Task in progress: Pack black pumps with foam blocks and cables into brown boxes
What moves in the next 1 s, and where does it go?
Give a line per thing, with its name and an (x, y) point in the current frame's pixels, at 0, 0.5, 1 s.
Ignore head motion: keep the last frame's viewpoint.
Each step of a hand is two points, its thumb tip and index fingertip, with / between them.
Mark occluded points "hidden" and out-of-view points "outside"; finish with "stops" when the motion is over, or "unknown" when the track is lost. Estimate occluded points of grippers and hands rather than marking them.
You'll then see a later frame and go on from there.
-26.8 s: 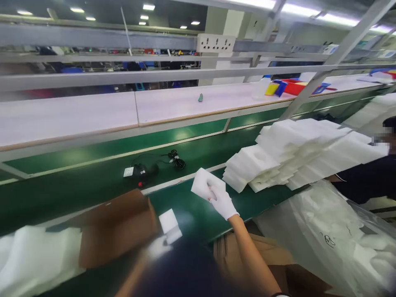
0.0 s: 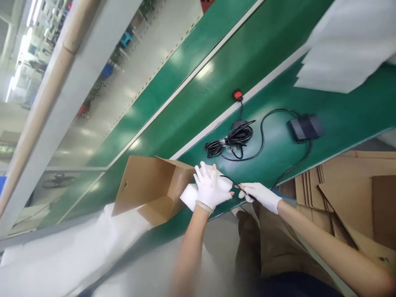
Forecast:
black power adapter with cable: (305, 127) (292, 149) (288, 158)
right hand: (239, 187)/(237, 192) (229, 193)/(226, 197) (224, 193)/(223, 196)

